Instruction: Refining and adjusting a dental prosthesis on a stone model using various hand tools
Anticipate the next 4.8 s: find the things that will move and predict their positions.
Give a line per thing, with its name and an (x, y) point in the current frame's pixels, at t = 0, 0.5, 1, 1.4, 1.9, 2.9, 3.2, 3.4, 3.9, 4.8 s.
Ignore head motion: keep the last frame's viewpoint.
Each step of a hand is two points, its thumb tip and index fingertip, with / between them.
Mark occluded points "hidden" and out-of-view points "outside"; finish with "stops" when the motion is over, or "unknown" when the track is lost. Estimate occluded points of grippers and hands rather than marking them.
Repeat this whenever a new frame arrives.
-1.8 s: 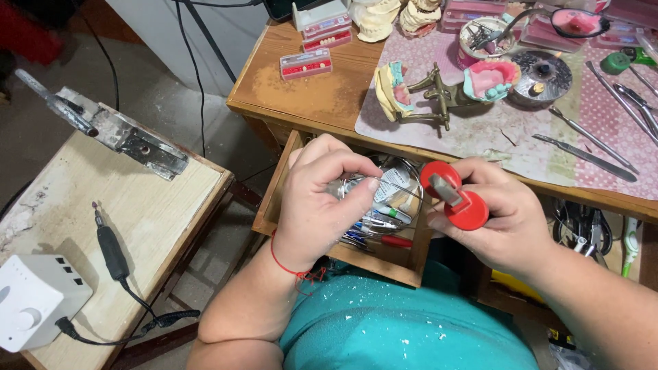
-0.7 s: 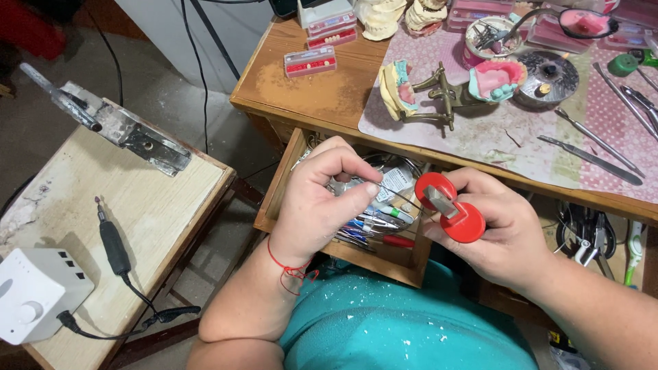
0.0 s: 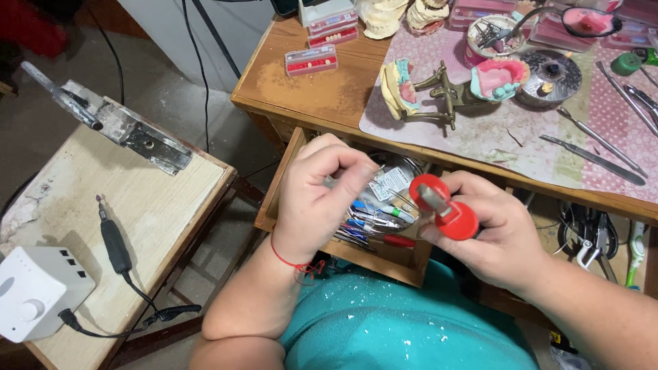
red-handled wire cutters: (443, 208) (444, 209) (442, 216) (441, 213) (440, 210) (450, 182) (441, 192) (444, 179) (401, 207) (401, 204)
coil of steel wire: (372, 185) (373, 192) (378, 201) (378, 202) (372, 202) (379, 201) (386, 196) (387, 191) (351, 192) (324, 189)
left hand: (370, 167)/(372, 173) (368, 187)/(376, 185) (377, 192)/(375, 194) (373, 195)/(375, 195) (365, 196)/(372, 193) (360, 179)/(371, 167) (346, 192)/(357, 190) (334, 199)/(345, 207) (320, 201)/(332, 175) (365, 213)/(382, 184)
right hand: (427, 235)/(426, 226) (426, 236)/(426, 230) (426, 241)/(423, 229) (427, 238)/(426, 227) (425, 236)/(425, 228) (431, 212)/(433, 201) (426, 221)/(429, 212) (430, 206)/(430, 193) (417, 231)/(405, 224) (428, 230)/(409, 222)

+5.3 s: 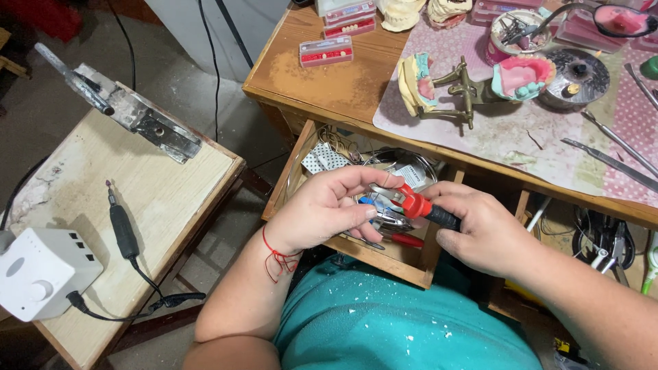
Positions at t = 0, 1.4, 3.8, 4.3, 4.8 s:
wooden drawer of pens and supplies: (357, 206) (357, 206) hidden (383, 146) (437, 100)
wooden drawer of tools and cables: (586, 252) (586, 252) (644, 235) (627, 214) (627, 214)
right hand: (441, 232)/(423, 224) (432, 235)/(418, 222) (626, 253)/outside outside outside

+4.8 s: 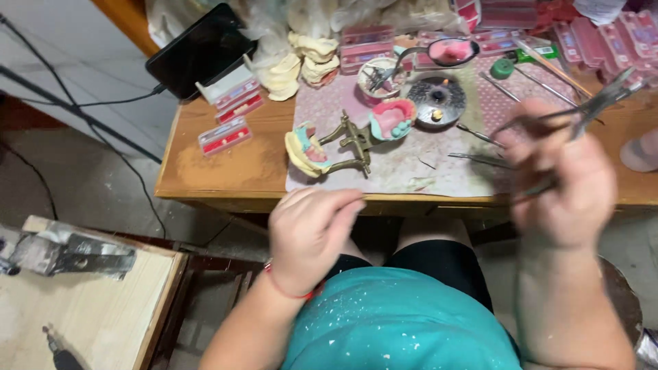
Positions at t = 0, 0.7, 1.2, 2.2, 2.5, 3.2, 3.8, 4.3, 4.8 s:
steel pliers: (581, 115) (473, 169) (445, 191) (401, 233) (399, 233) (412, 258) (405, 249) (404, 257) (410, 263)
short piece of steel wire: hidden (394, 197) (400, 222) (381, 225) (380, 226) (402, 256) (399, 242) (395, 251) (401, 260)
left hand: (361, 203)/(360, 200) (320, 196)/(335, 189) (401, 227)/(374, 220) (383, 233)/(374, 234) (380, 232)/(373, 235) (394, 258)/(397, 259) (390, 256)/(389, 254) (387, 261)/(389, 262) (393, 272)/(395, 271)
right hand: (544, 151)/(544, 169) (431, 198)/(436, 194) (413, 220)/(419, 218) (400, 241)/(381, 234) (399, 241)/(380, 238) (393, 252)/(396, 278) (392, 240)/(395, 253) (390, 245)/(402, 268) (394, 253)/(401, 275)

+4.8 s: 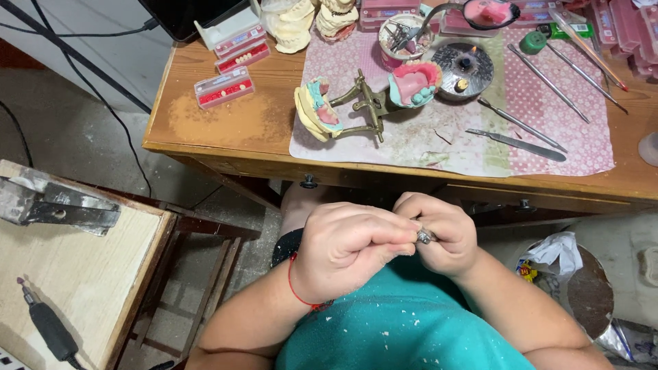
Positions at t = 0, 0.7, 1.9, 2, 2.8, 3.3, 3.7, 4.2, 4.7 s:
steel pliers: (426, 235) (417, 220) (437, 175) (438, 173) (507, 106) (508, 113) (506, 115) (507, 111) (473, 184)
short piece of steel wire: (417, 231) (412, 216) (412, 216) (415, 214) hidden hidden hidden hidden (463, 169)
left hand: (414, 243)/(415, 241) (406, 229)/(406, 227) (411, 212)/(410, 212) (417, 209)/(417, 212) (408, 102)/(410, 100) (408, 95)/(409, 95) (405, 95)/(407, 94) (405, 97)/(407, 97) (468, 174)/(464, 171)
right hand: (406, 224)/(411, 248) (400, 225)/(396, 218) (412, 216)/(412, 213) (411, 216)/(414, 213) (471, 137)/(465, 136) (471, 140)/(467, 140) (469, 141)/(465, 140) (460, 149)/(466, 142) (462, 197)/(444, 183)

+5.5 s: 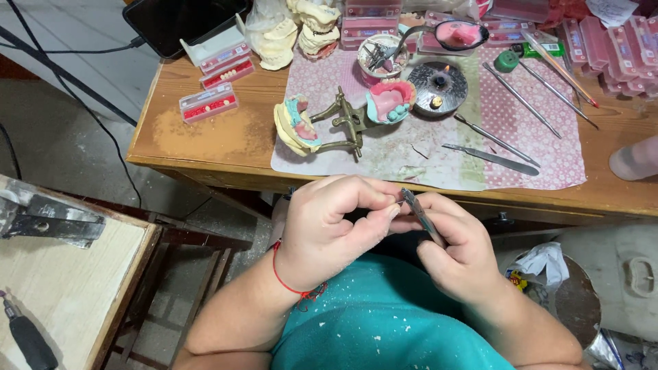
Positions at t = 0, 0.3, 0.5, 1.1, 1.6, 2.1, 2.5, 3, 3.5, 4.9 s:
steel pliers: (419, 214) (416, 215) (414, 215) (413, 211) (414, 216) (414, 233) (411, 227) (409, 220) (430, 195) (417, 222)
short piece of steel wire: (399, 202) (395, 202) (393, 203) (383, 201) (396, 204) (396, 222) (392, 215) (395, 209) (392, 208) (415, 209)
left hand: (391, 206)/(390, 209) (385, 206)/(385, 209) (385, 208)/(386, 212) (389, 208)/(391, 199) (392, 210)/(403, 198) (396, 220)/(402, 218) (388, 219)/(390, 213) (392, 204)/(385, 209) (385, 199)/(391, 201) (403, 219)/(400, 219)
right hand: (422, 239)/(393, 224) (418, 240)/(390, 224) (419, 236)/(390, 226) (425, 230)/(393, 226) (422, 230)/(394, 237) (419, 247)/(402, 263) (416, 241)/(394, 253) (414, 230)/(388, 237) (411, 223)/(394, 207) (404, 219)/(398, 222)

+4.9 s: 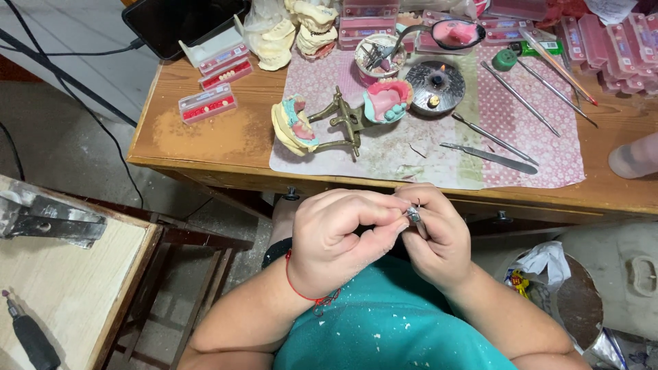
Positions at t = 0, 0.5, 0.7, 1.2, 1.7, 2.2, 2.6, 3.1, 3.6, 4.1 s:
steel pliers: (416, 220) (417, 222) (417, 221) (415, 224) (415, 224) (413, 224) (412, 233) (412, 231) (412, 232) (418, 250)
short piece of steel wire: (413, 207) (416, 209) (416, 210) (414, 212) (413, 213) (406, 213) (405, 221) (408, 217) (406, 219) (411, 241)
left hand: (401, 217)/(398, 217) (404, 223)/(401, 223) (404, 222)/(400, 225) (401, 222)/(398, 225) (399, 225)/(399, 220) (397, 218)/(396, 211) (393, 225)/(394, 227) (396, 228)/(398, 227) (391, 228)/(393, 227) (402, 245)/(403, 246)
right hand: (404, 217)/(397, 220) (404, 219)/(398, 225) (405, 218)/(400, 226) (403, 219)/(396, 222) (408, 220)/(396, 225) (407, 218)/(397, 230) (405, 224)/(395, 245) (400, 226)/(391, 239) (402, 227)/(393, 241) (398, 238)/(400, 263)

